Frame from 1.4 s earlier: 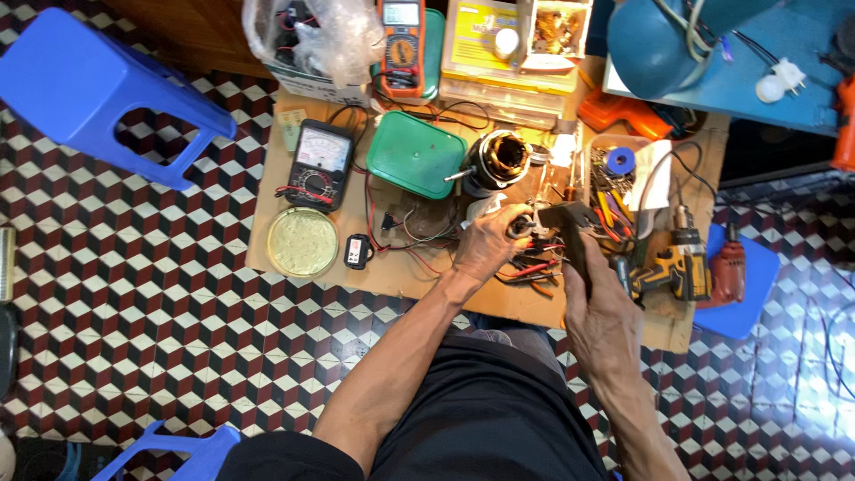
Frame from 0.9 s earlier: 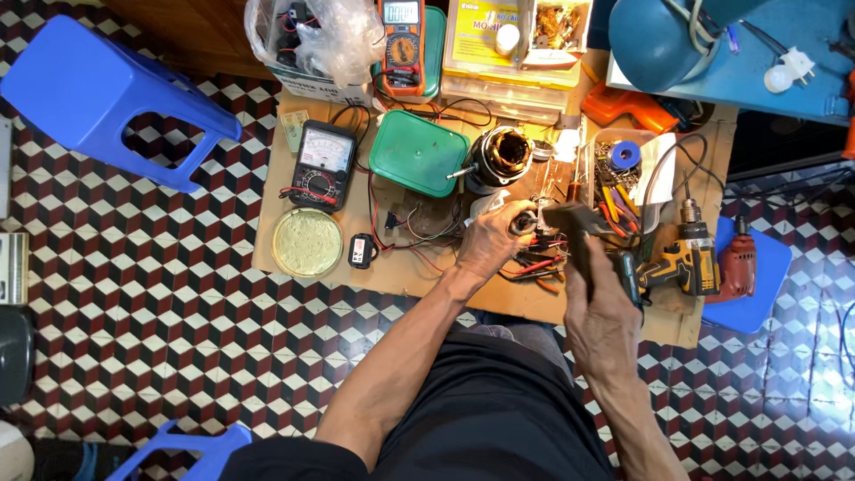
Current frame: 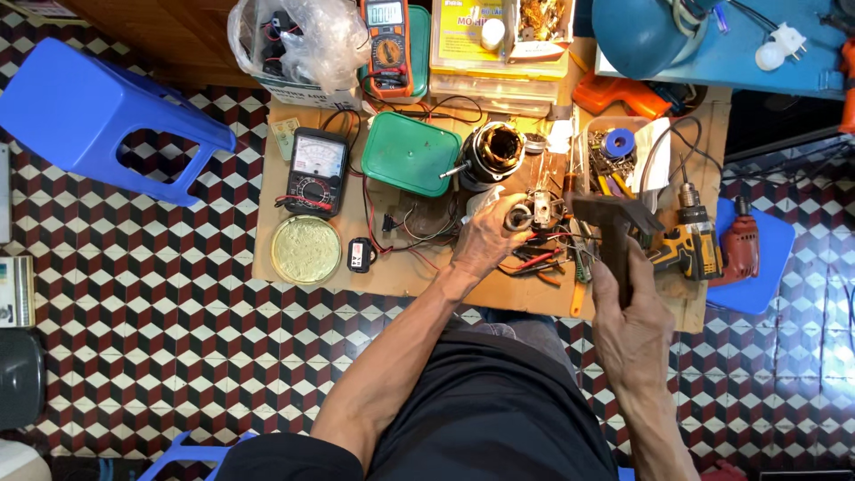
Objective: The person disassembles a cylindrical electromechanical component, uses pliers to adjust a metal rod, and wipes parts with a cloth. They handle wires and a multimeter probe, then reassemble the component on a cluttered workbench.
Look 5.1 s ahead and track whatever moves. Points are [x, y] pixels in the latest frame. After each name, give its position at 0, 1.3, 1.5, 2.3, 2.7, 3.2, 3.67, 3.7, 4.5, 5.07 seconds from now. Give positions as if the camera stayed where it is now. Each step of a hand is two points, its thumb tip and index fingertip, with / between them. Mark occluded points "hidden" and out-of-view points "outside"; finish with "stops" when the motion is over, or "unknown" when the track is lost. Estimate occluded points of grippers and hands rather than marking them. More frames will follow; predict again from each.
hammer with wooden handle: [615, 246] [770, 299] [739, 275] [639, 230] [631, 224] [628, 227] [783, 150] stops
metal rotor with long shaft: [518, 216] [560, 180] [572, 183] [585, 164] [578, 160] [577, 156] [558, 162] [561, 161] [574, 160] [565, 175]
left hand: [532, 235]/[523, 196] [575, 201]/[568, 180] [576, 174]/[580, 185] [590, 154]/[596, 172] [575, 148]/[580, 165] [572, 144]/[580, 161] [559, 142]/[564, 159] [559, 142]/[564, 159] [563, 150]/[566, 167] [557, 156]/[561, 177]
right hand: [601, 270]/[621, 237] [627, 310]/[643, 295] [617, 307]/[633, 297] [559, 288]/[577, 275] [560, 290]/[573, 276] [559, 291]/[573, 279] [621, 229]/[621, 222] [627, 224]/[627, 216] [599, 190]/[615, 180] [586, 204]/[602, 198]

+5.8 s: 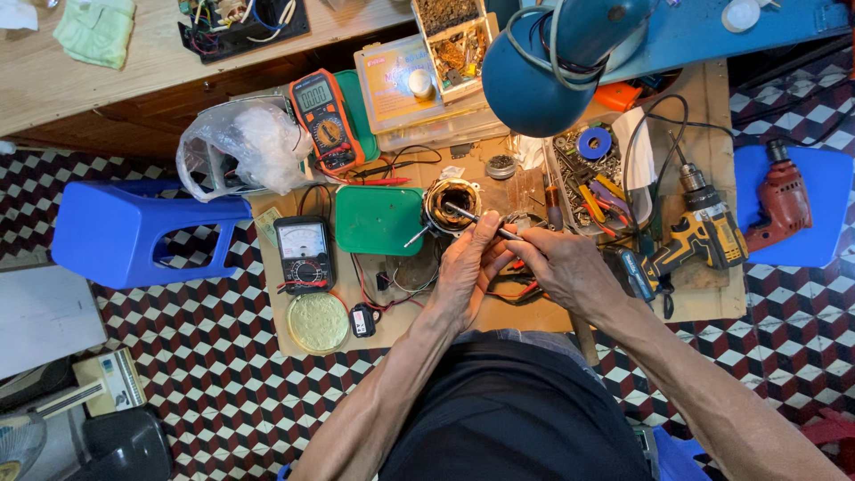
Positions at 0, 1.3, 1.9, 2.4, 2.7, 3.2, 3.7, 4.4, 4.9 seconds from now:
hammer with wooden handle: [581, 330] [581, 330] [581, 330] [581, 330] [581, 330] [581, 276] [601, 312] [504, 477] outside
metal rotor with long shaft: [492, 227] [478, 235] [499, 233] [504, 202] [500, 207] [461, 242] [465, 255] [483, 278] [479, 279]
left hand: [485, 217]/[502, 223] [485, 227]/[488, 234] [520, 239]/[496, 219] [514, 219]/[508, 174] [516, 220]/[501, 181] [479, 250]/[461, 228] [486, 269]/[466, 238] [497, 293]/[482, 265] [494, 294]/[482, 266]
right hand: [515, 247]/[517, 242] [581, 291]/[585, 297] [536, 204]/[535, 184] [538, 188]/[526, 172] [566, 188]/[553, 172] [566, 297]/[583, 277] [575, 305]/[589, 300] [533, 351]/[553, 322] [497, 346]/[511, 313]

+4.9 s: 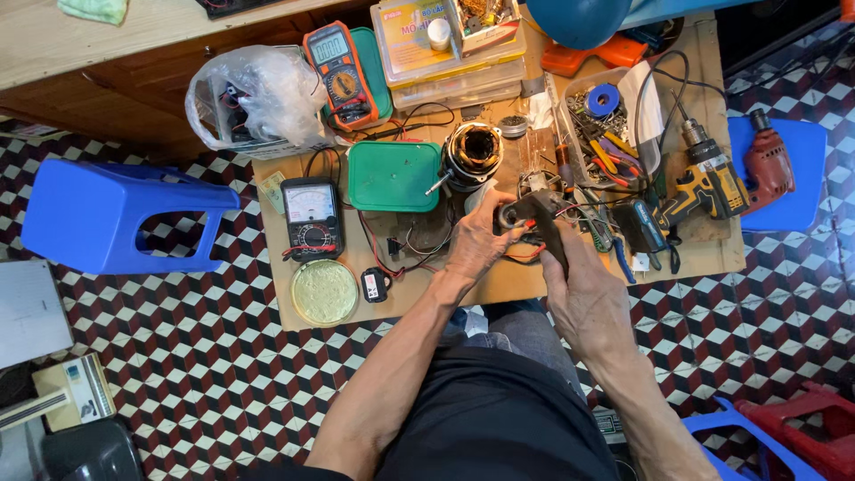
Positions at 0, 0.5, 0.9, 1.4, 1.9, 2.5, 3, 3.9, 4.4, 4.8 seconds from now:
hammer with wooden handle: [552, 238] [546, 249] [554, 248] [638, 272] [638, 261] [625, 238] [627, 214] stops
metal rotor with long shaft: [508, 215] [509, 217] [512, 217] [509, 217] [517, 211] [518, 208] [512, 167] [542, 100] [552, 123] [544, 130]
left hand: [522, 230]/[511, 202] [522, 231]/[511, 202] [525, 231]/[512, 203] [526, 230]/[510, 202] [498, 170]/[494, 152] [525, 229]/[518, 191] [530, 187]/[512, 159] [528, 106]/[533, 116] [560, 121]/[543, 119] [558, 125]/[534, 123]
right hand: [543, 254]/[555, 221] [547, 263]/[555, 236] [548, 263]/[563, 233] [616, 282]/[635, 258] [614, 274]/[622, 257] [593, 257]/[603, 228] [590, 218]/[588, 208] [626, 110]/[628, 96] [578, 115]/[563, 112] [572, 123]/[559, 122]

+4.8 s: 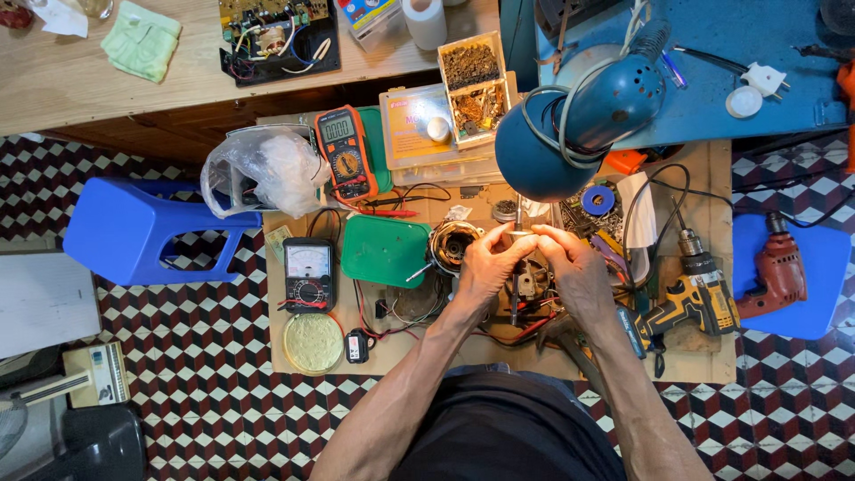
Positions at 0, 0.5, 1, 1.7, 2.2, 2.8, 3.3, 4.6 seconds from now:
metal rotor with long shaft: [518, 240] [496, 244] [489, 251] [516, 246] [541, 239] [547, 246] [550, 256] [563, 231]
left hand: [532, 239]/[517, 221] [512, 260]/[496, 229] [505, 267]/[491, 225] [525, 265]/[527, 223] [492, 247]/[495, 236] [532, 254]/[524, 280] [537, 270]/[543, 287] [493, 230]/[498, 216]
right hand: [546, 240]/[538, 229] [546, 238]/[546, 220] [528, 240]/[529, 228] [520, 250]/[512, 247] [548, 245]/[536, 239] [562, 241]/[533, 243] [567, 250]/[530, 258] [576, 226]/[560, 216]

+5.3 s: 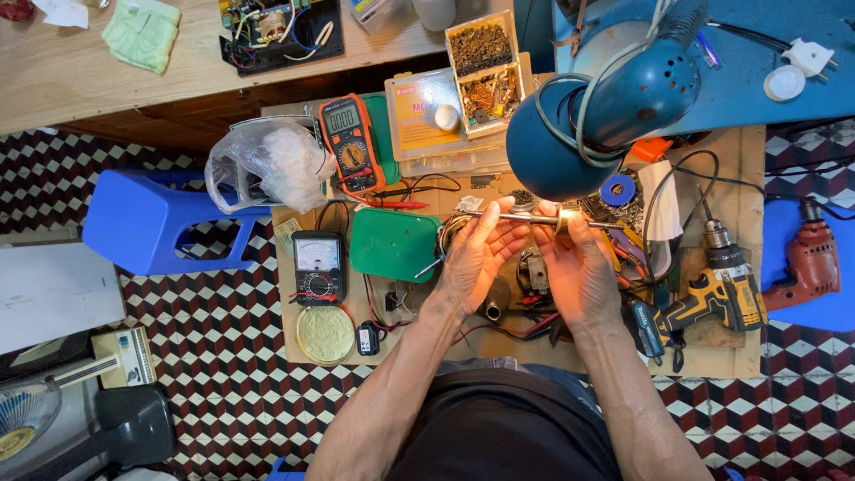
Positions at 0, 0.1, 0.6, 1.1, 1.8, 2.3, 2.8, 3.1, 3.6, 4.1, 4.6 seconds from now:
metal rotor with long shaft: [566, 222] [568, 224] [573, 222] [571, 227] [568, 222] [559, 226] [560, 223] [560, 221] [559, 224] [558, 238] [558, 240]
left hand: [490, 208]/[511, 203] [492, 204]/[512, 202] [499, 186]/[519, 195] [502, 180]/[522, 195] [505, 188]/[520, 187] [506, 199]/[512, 186] [495, 186]/[512, 193] [493, 189]/[510, 189] [493, 193]/[506, 182] [513, 179]/[527, 182] [511, 179]/[523, 183]
right hand: [579, 220]/[566, 207] [580, 220]/[568, 209] [581, 231]/[576, 217] [597, 224]/[571, 226] [603, 211]/[573, 224] [581, 219]/[558, 219] [583, 219]/[558, 218] [576, 224]/[559, 210] [582, 235]/[567, 202] [554, 244]/[559, 219] [581, 227]/[548, 238]

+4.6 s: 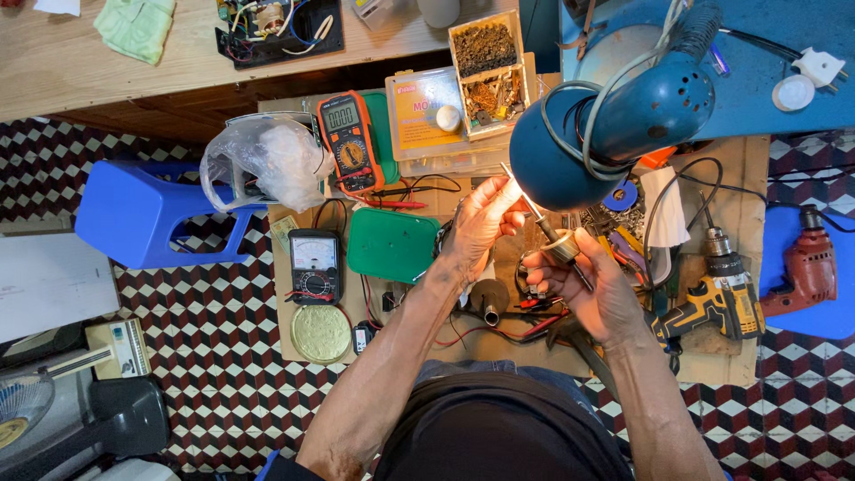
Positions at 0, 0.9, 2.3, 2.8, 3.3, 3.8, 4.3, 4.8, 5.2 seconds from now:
metal rotor with long shaft: [560, 246] [548, 260] [543, 300] [535, 293] [499, 251] [492, 242] [489, 240] [473, 241] [468, 239]
left hand: [513, 182]/[526, 186] [494, 204]/[520, 207] [445, 277]/[459, 280] [425, 273]/[427, 269] [415, 264]/[423, 267] [423, 261]/[436, 264] [426, 264]/[443, 267] [424, 261]/[446, 266] [432, 258]/[452, 266]
right hand: [584, 234]/[549, 243] [553, 260]/[552, 241] [533, 318]/[552, 283] [520, 308]/[547, 279] [490, 265]/[507, 245] [482, 253]/[498, 233] [479, 253]/[495, 230] [470, 259]/[480, 234] [469, 254]/[483, 226]

